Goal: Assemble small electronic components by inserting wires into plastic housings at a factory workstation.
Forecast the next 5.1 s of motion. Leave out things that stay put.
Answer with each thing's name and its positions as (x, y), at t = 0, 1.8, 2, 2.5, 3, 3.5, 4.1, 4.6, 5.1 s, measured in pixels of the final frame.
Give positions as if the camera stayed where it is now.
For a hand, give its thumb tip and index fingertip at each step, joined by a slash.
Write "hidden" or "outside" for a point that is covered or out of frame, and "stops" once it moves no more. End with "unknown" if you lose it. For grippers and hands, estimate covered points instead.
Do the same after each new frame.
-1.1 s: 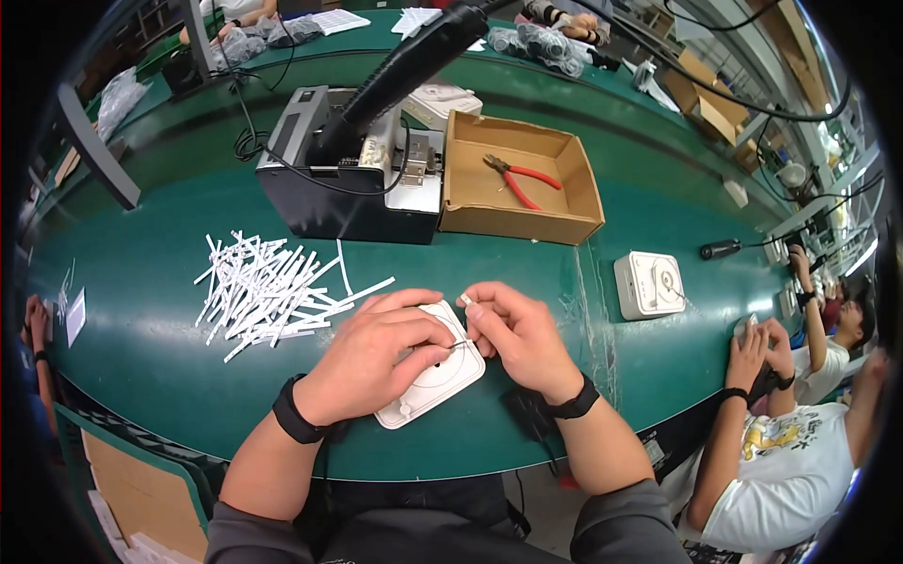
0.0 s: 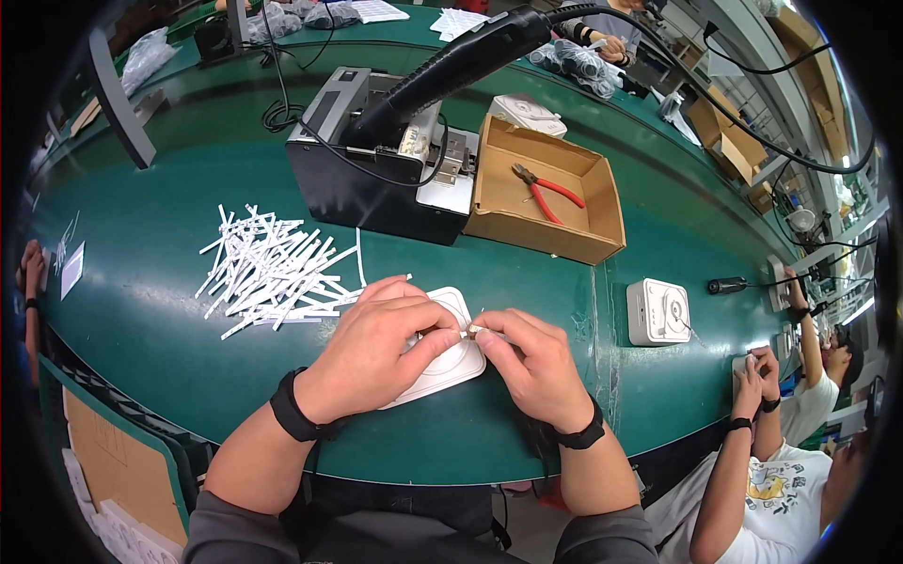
white square plastic housing: (427, 348) (428, 337) (428, 338) (419, 346) (432, 369) (673, 293) stops
white square plastic housing: hidden hidden hidden hidden hidden outside outside (164, 545) (170, 549)
white flat ribbon cable: (483, 331) (500, 375) (499, 376) (485, 369) (619, 347) (708, 323) stops
white flat ribbon cable: (384, 283) (384, 283) (384, 283) (384, 283) (384, 283) (384, 283) (384, 283) (376, 240) (325, 293)
left hand: (451, 341)/(451, 332) (454, 367)/(452, 364) (455, 369)/(450, 364) (441, 358)/(443, 346) (348, 387)/(341, 352) (517, 461)/(516, 425) (78, 421)/(60, 394) outside/(157, 529) outside/(142, 520)
right hand: (480, 335)/(476, 324) (473, 381)/(468, 378) (472, 380)/(467, 380) (464, 381)/(462, 352) (462, 417)/(459, 330) (547, 344)/(580, 288) (431, 281)/(434, 277) (401, 251)/(390, 239) (358, 300)/(357, 287)

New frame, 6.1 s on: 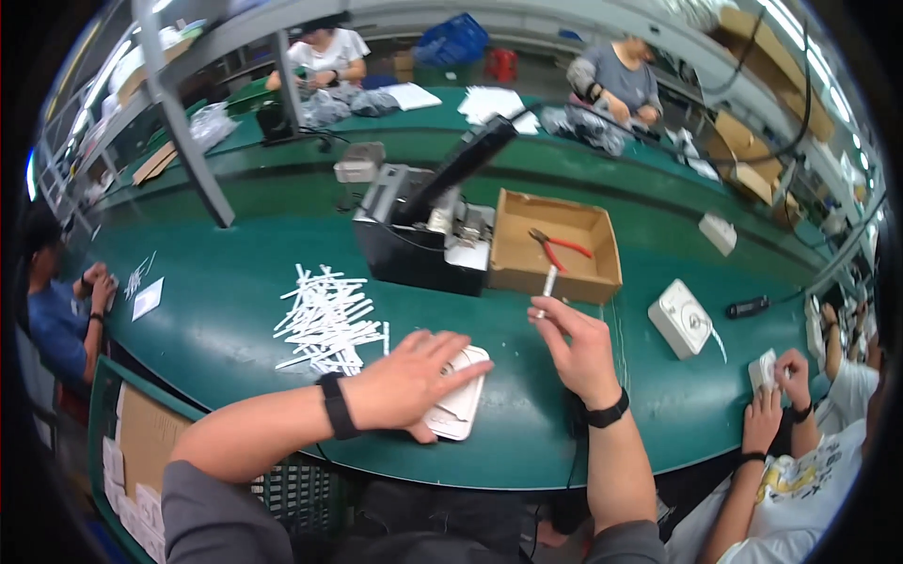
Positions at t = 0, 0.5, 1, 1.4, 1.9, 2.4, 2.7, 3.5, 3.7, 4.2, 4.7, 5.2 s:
white square plastic housing: (449, 392) (471, 357) (473, 356) (474, 352) (464, 352) (464, 356) (464, 356) (463, 358) (464, 358) (463, 360) (456, 353) (456, 353)
white flat ribbon cable: (547, 288) (533, 306) (518, 325) (499, 335) (499, 341) (500, 348) (493, 354) (500, 354) (501, 356) (503, 360) (502, 370) (506, 368)
left hand: (425, 435)/(494, 366) (440, 394)/(477, 332) (467, 366)/(475, 354) (476, 362)/(479, 351) (463, 370)/(464, 353) (468, 368)/(467, 358) (466, 366)/(468, 359) (472, 368)/(475, 361) (473, 366)/(473, 362) (475, 368)/(471, 365) (476, 374)/(470, 372) (475, 365)/(469, 363)
right hand: (540, 318)/(539, 306) (516, 330)/(516, 326) (522, 330)/(518, 323) (502, 345)/(497, 341) (497, 352)/(494, 348) (493, 358)/(493, 350) (488, 366)/(490, 357) (497, 366)/(497, 358) (501, 368)/(500, 360) (501, 372)/(500, 363) (500, 380)/(496, 372) (499, 375)/(496, 369)

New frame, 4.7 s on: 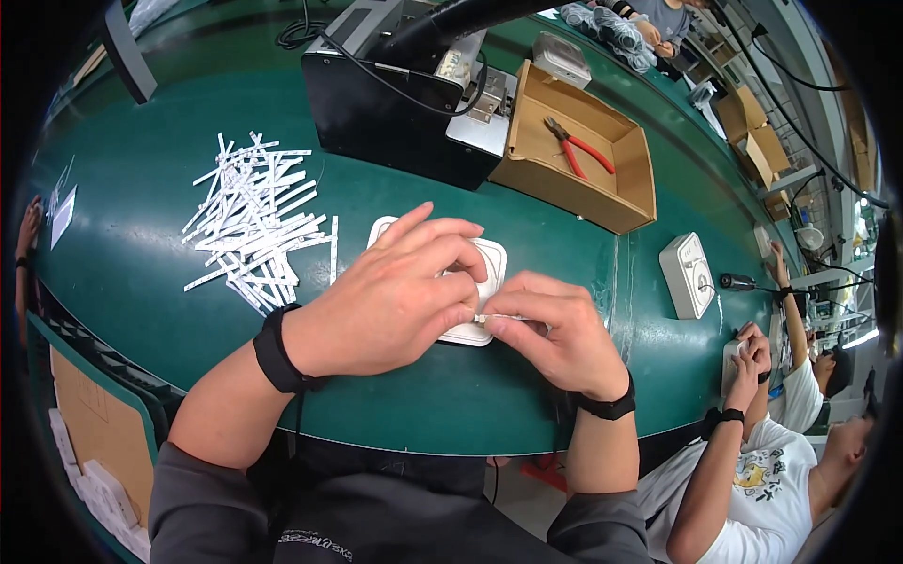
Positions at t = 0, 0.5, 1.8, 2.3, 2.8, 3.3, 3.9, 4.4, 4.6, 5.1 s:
white square plastic housing: (437, 282) (438, 283) (439, 283) (440, 287) (446, 275) (458, 304) (712, 305) stops
white flat ribbon cable: (508, 319) (512, 316) (518, 321) (515, 327) hidden hidden (722, 357) stops
white flat ribbon cable: (334, 248) (334, 248) (334, 248) (334, 248) (334, 248) (334, 248) (334, 248) (334, 248) (397, 282) (390, 302)
left hand: (462, 313)/(455, 310) (461, 301)/(455, 298) (459, 310)/(454, 301) (460, 312)/(455, 306) (460, 300)/(453, 290) (401, 201)/(394, 205) (405, 230)/(392, 220) (336, 290)/(326, 259) (369, 313)/(369, 278) unknown
right hand: (494, 324)/(489, 312) (492, 317)/(489, 308) (492, 320)/(489, 315) (485, 326)/(479, 315) (482, 323)/(478, 302) (464, 356)/(506, 257) (549, 309)/(580, 273) (437, 310)/(445, 272) (448, 321)/(450, 282) (404, 293)/(405, 288)

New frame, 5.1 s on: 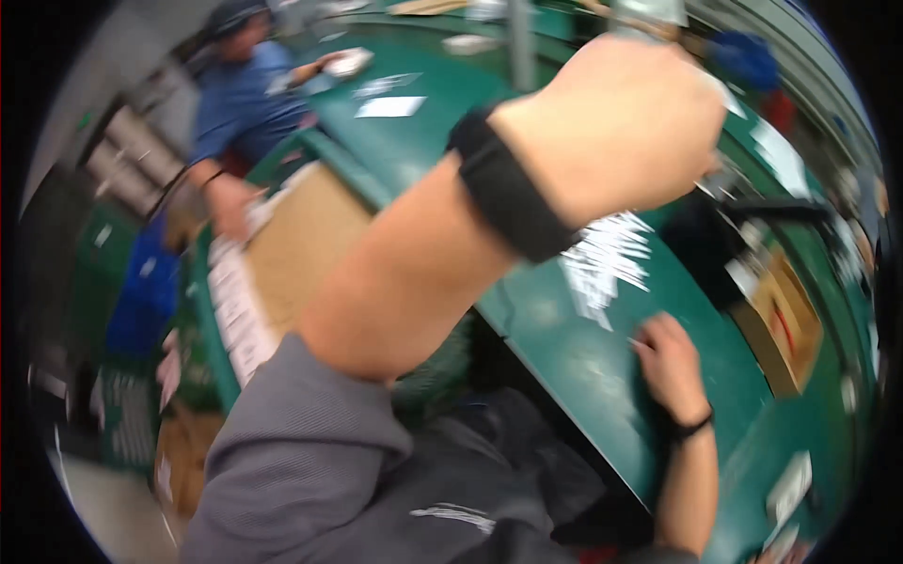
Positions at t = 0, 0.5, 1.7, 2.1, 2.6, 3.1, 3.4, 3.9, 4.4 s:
white square plastic housing: hidden (284, 412) (341, 329) (310, 290) (679, 352) (682, 358) (679, 354) (662, 375) (666, 373)
white square plastic housing: hidden (259, 361) (307, 278) stops
white flat ribbon cable: (638, 344) hidden hidden (716, 361) (713, 351) (711, 357) (707, 355) (699, 358) (698, 359)
left hand: (649, 145)/(651, 102) (274, 409)/(260, 343) (344, 374)/(328, 306) (298, 349)/(306, 254) (641, 365)/(703, 341) (672, 361)/(687, 347) (673, 357)/(679, 350) (669, 372)/(674, 361) (661, 394)/(670, 384)
right hand: (643, 346)/(646, 343) (687, 337)/(689, 339) (685, 340)/(686, 343) (720, 349)/(712, 350) (717, 353)/(713, 352) (712, 360)/(707, 364) (709, 358)/(703, 359) (701, 359)/(694, 361) (700, 360)/(693, 364)

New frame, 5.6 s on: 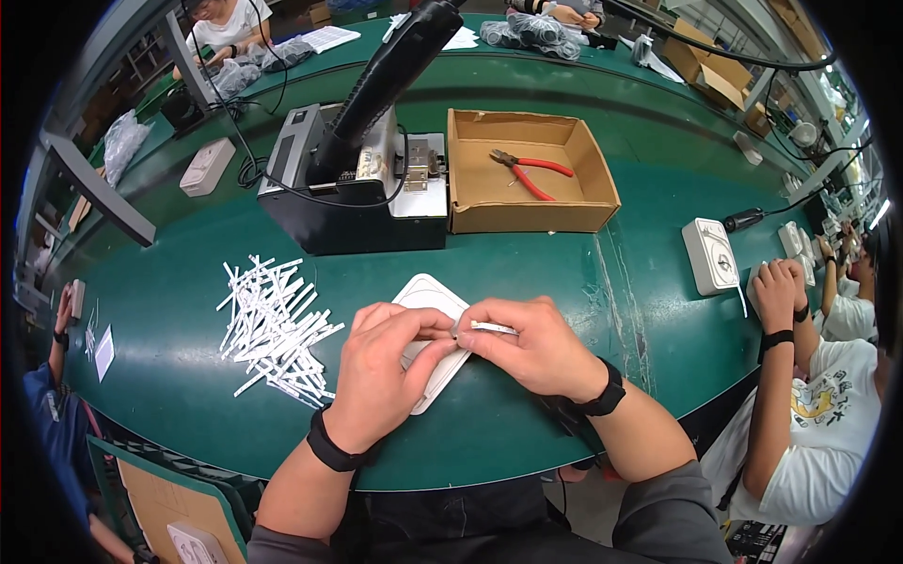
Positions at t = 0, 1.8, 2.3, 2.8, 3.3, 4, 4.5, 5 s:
white square plastic housing: (422, 338) (431, 347) (434, 348) (436, 346) (441, 335) (472, 368) (673, 278) (673, 278)
white flat ribbon cable: (491, 327) (481, 339) (492, 347) (480, 355) (480, 356) (552, 375) hidden hidden
left hand: (445, 344)/(444, 334) (446, 344)/(440, 339) (448, 346)/(444, 343) (453, 354)/(448, 353) (450, 355)/(447, 353) (404, 301)/(413, 313) (440, 333)/(433, 334) (147, 212)/(130, 187)
right hand: (462, 339)/(460, 328) (474, 337)/(473, 332) (476, 356)/(476, 352) (474, 366)/(472, 361) (480, 365)/(476, 363) (453, 425)/(458, 371) (601, 358)/(616, 309) (355, 361)/(356, 337)

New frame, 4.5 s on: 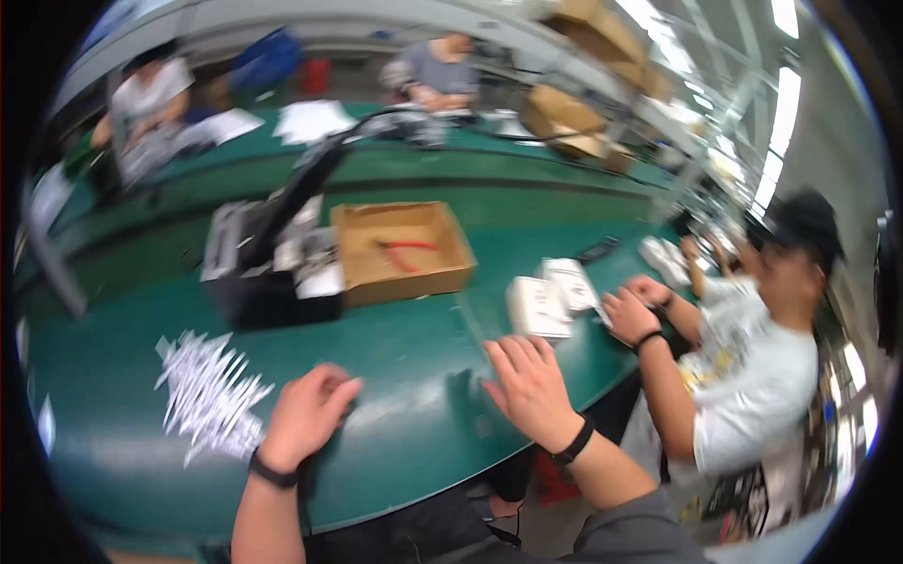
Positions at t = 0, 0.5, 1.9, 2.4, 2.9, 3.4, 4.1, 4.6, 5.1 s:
white square plastic housing: hidden hidden hidden hidden hidden outside (364, 414) (364, 400) (353, 398)
white flat ribbon cable: hidden hidden (297, 385) (322, 384) (316, 393) (305, 393) (377, 346) (387, 333) (400, 361)
left hand: (365, 379)/(358, 383) (207, 260)/(165, 239) (236, 552)/(217, 531) (242, 563)/(221, 540) (227, 552)/(215, 543) outside (366, 480)/(391, 460) (356, 457)/(357, 396) (352, 392)/(355, 368)
right hand: (499, 384)/(501, 342) (294, 415)/(294, 393) (313, 379)/(312, 375) (338, 376)/(339, 379) (334, 388)/(334, 389) (324, 388)/(327, 392) (399, 344)/(388, 348) (394, 344)/(387, 346) (401, 340)/(394, 347)

